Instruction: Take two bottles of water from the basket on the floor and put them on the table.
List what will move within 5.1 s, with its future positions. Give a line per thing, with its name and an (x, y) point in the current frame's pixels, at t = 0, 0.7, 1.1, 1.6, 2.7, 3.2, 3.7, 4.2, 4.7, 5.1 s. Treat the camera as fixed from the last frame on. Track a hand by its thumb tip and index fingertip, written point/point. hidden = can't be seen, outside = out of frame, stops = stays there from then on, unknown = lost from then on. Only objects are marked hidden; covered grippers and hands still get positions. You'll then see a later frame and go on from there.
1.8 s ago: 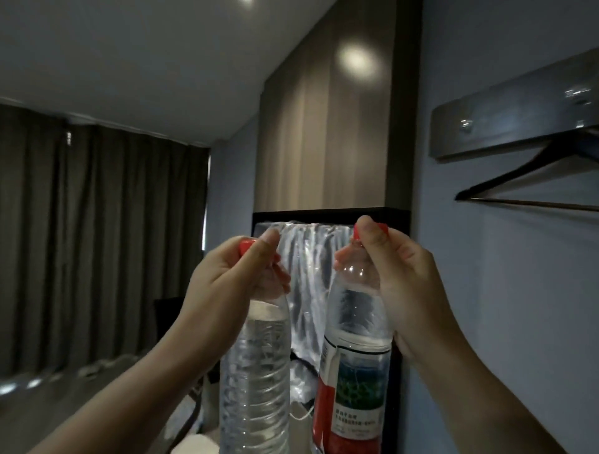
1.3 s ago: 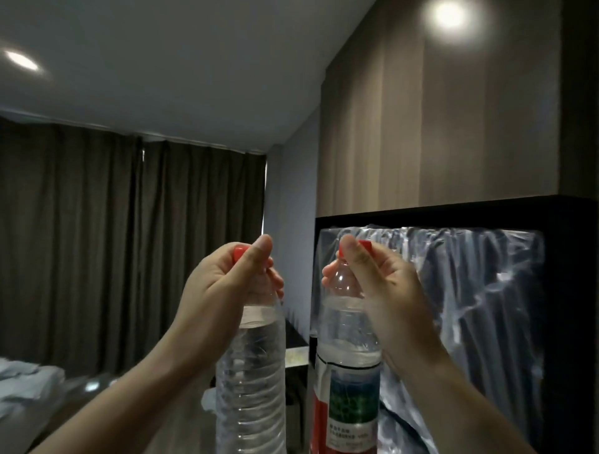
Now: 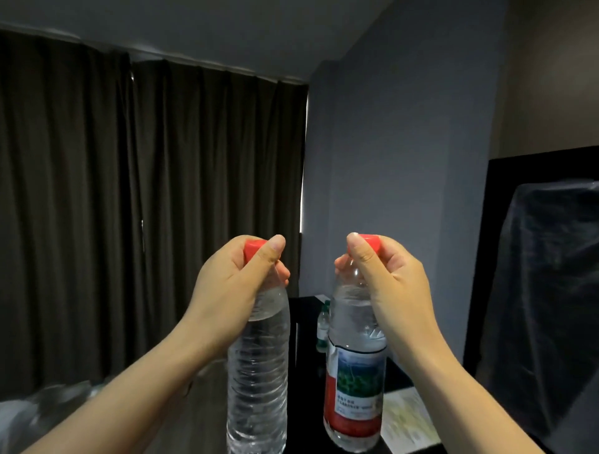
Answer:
unlabeled clear water bottle with red cap: (258, 351) (244, 284) (276, 291) (297, 303) (300, 314) (299, 308) hidden hidden hidden hidden
red-capped water bottle with red and white label: (357, 346) (293, 304) (316, 323) (330, 344) (343, 363) (343, 363) (343, 363) hidden hidden hidden
left hand: (279, 236)/(287, 261) (261, 246)/(264, 255) (293, 275)/(292, 279) (312, 306)/(311, 305) (312, 322)/(312, 320) (315, 326)/(317, 323) (288, 415)/(295, 415) outside unknown
right hand: (352, 236)/(341, 253) (288, 257)/(291, 262) (310, 287)/(314, 290) (326, 315)/(330, 313) (330, 342)/(341, 346) (308, 363)/(314, 367) outside outside unknown

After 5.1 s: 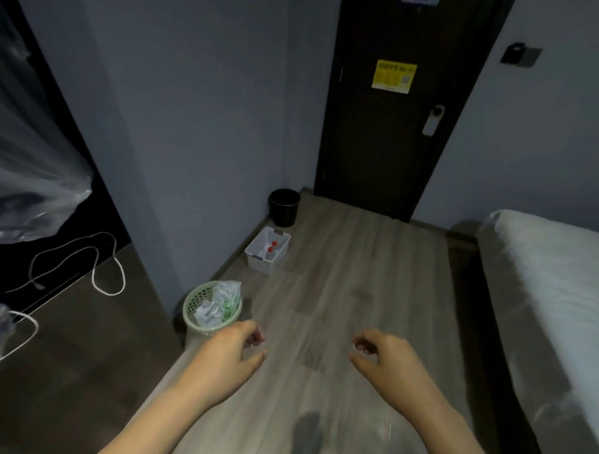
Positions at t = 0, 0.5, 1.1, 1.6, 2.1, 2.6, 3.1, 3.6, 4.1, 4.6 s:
unlabeled clear water bottle with red cap: (269, 253) (269, 253) (269, 253) (269, 253) (269, 253) (269, 253) (269, 253) (269, 253) (270, 252) (268, 224)
red-capped water bottle with red and white label: (274, 247) (274, 247) (274, 247) (274, 247) (274, 247) (274, 247) (274, 247) (274, 247) (274, 246) (271, 221)
left hand: (268, 351)/(265, 343) (297, 237)/(296, 233) (309, 185)/(308, 181) (301, 171)/(298, 170) (280, 168)/(275, 169) (280, 184)/(277, 187) (277, 225)/(271, 228) (273, 245)/(265, 249) (272, 249)/(266, 250) (270, 219)/(265, 224)
right hand: (352, 354)/(349, 343) (347, 239)/(346, 236) (344, 179)/(345, 180) (326, 164)/(326, 166) (297, 157)/(299, 152) (288, 171)/(287, 173) (283, 215)/(280, 216) (278, 243)/(273, 243) (276, 246)/(270, 245) (273, 221)/(268, 217)

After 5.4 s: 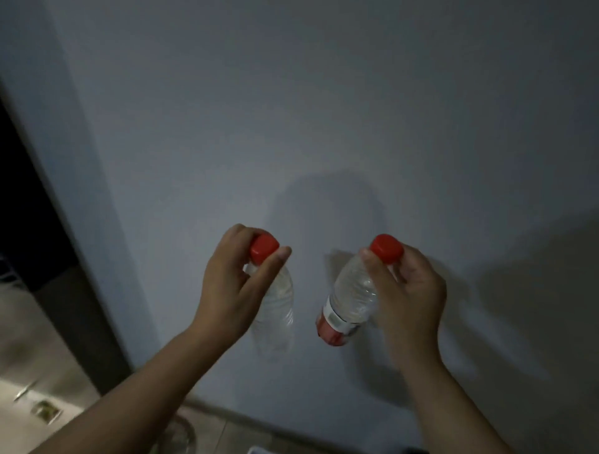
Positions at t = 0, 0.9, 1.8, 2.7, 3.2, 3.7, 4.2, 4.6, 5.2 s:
unlabeled clear water bottle with red cap: (271, 301) hidden hidden hidden hidden hidden hidden outside outside
red-capped water bottle with red and white label: (354, 294) hidden hidden hidden hidden hidden outside outside outside

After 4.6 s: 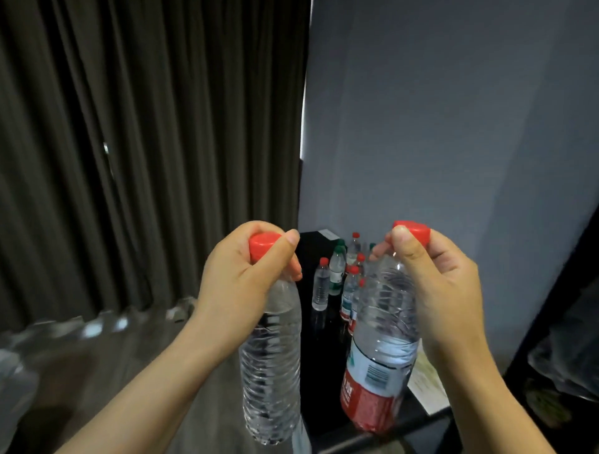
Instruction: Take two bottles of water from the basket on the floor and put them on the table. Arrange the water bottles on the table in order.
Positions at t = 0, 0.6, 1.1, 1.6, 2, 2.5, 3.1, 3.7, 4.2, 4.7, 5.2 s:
unlabeled clear water bottle with red cap: (271, 344) (278, 281) (299, 282) (314, 300) (323, 314) (327, 320) stops
red-capped water bottle with red and white label: (385, 332) (336, 284) (339, 288) (335, 311) (339, 332) (344, 331) stops
red-capped water bottle with red and white label: hidden hidden (389, 294) (389, 294) (389, 294) (389, 294) (389, 294) (389, 294) (389, 294) (402, 290) (420, 290)
left hand: (294, 230)/(297, 250) (292, 224)/(289, 229) (314, 237)/(310, 240) (323, 261)/(319, 261) (332, 276)/(328, 275) (334, 285)/(334, 283) (346, 269)/(348, 268) (374, 250)/(378, 245) (379, 262)/(387, 257) (381, 266)/(389, 262) (384, 265)/(386, 264)
right hand: (397, 231)/(380, 247) (339, 229)/(340, 232) (334, 249)/(337, 248) (330, 276)/(335, 272) (333, 296)/(342, 292) (338, 298)/(348, 294) (361, 284)/(365, 283) (386, 276)/(400, 278) (393, 277)/(403, 280) (408, 275)/(415, 275) (427, 275)/(434, 275)

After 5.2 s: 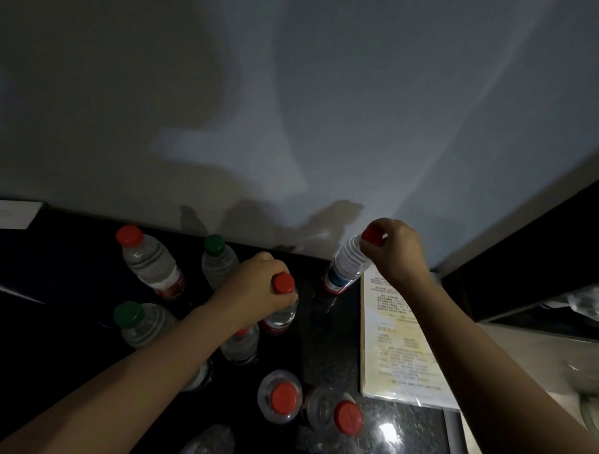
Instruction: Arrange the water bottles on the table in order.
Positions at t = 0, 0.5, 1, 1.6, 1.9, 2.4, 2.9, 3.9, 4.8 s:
red-capped water bottle with red and white label: (333, 412) (333, 412) (333, 412) (333, 412) (333, 412) (333, 412) (333, 412) (329, 412) (343, 387)
red-capped water bottle with red and white label: (349, 262) (359, 258) (365, 259) stops
red-capped water bottle with red and white label: (280, 304) (284, 302) (310, 263) (337, 246) (338, 246) (339, 244) (333, 250) stops
red-capped water bottle with red and white label: (280, 396) (280, 396) (280, 396) (280, 396) (280, 396) (280, 396) (280, 396) (283, 403) (282, 383)
left hand: (298, 293)/(291, 281) (300, 288)/(294, 281) (325, 249)/(316, 241) (354, 229)/(343, 222) (359, 230)/(347, 221) (350, 229)/(349, 211) (315, 254)/(315, 239) (294, 417)/(293, 379) (296, 380)/(301, 355)
right hand: (364, 240)/(367, 230) (370, 239)/(374, 224) (378, 240)/(380, 225) (376, 236)/(378, 223) (377, 237)/(379, 220) (377, 234)/(385, 213) (386, 263)/(397, 244) (345, 423)/(349, 387) (350, 391)/(355, 361)

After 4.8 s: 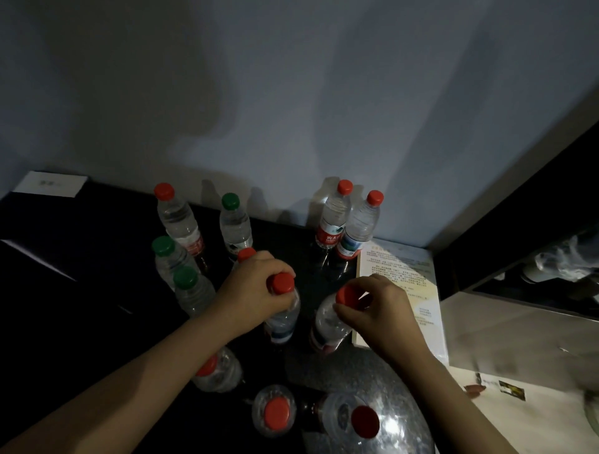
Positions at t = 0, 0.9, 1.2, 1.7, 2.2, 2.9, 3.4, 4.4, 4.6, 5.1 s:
red-capped water bottle with red and white label: (332, 321) (309, 215) (307, 211) stops
red-capped water bottle with red and white label: (282, 310) (277, 203) (277, 201) (283, 203) stops
left hand: (291, 296)/(296, 278) (281, 179)/(287, 167) (282, 177)/(288, 166) (287, 178)/(292, 167) (287, 181)/(291, 168) (235, 250)/(241, 235) (217, 321)/(220, 304) (95, 292)/(98, 278) (104, 268)/(101, 257) (146, 204)/(146, 186)
right hand: (334, 307)/(340, 287) (310, 188)/(318, 180) (307, 183)/(314, 177) (307, 182)/(314, 177) (311, 183)/(321, 171) (300, 253)/(300, 237) (297, 303)/(296, 283) (204, 285)/(213, 267) (203, 264)/(212, 250) (220, 208)/(230, 194)

